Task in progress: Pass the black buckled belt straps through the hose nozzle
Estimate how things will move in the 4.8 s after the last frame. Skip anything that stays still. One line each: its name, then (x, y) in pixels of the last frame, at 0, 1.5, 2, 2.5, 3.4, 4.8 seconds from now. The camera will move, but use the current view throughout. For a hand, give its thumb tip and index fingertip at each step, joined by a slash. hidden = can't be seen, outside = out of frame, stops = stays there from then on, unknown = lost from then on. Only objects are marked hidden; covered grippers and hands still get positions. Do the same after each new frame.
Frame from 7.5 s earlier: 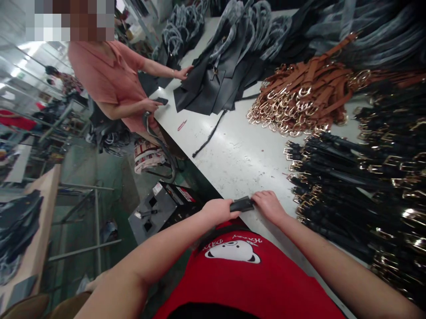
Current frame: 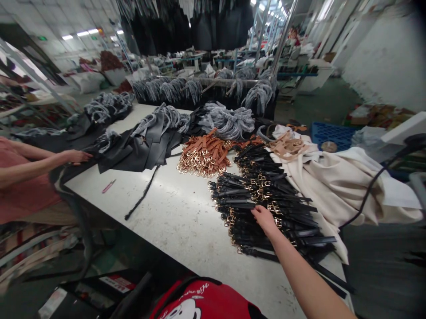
black hose nozzle: hidden outside hidden hidden (173, 251) (176, 269)
black buckled belt strap: (245, 206) (194, 243) (198, 243) (199, 243) (205, 243) (207, 251)
right hand: (252, 210)/(251, 212) (195, 241)/(198, 236) (195, 247)/(194, 243) (195, 246)/(193, 244) (196, 246)/(195, 245) (201, 255)/(200, 255)

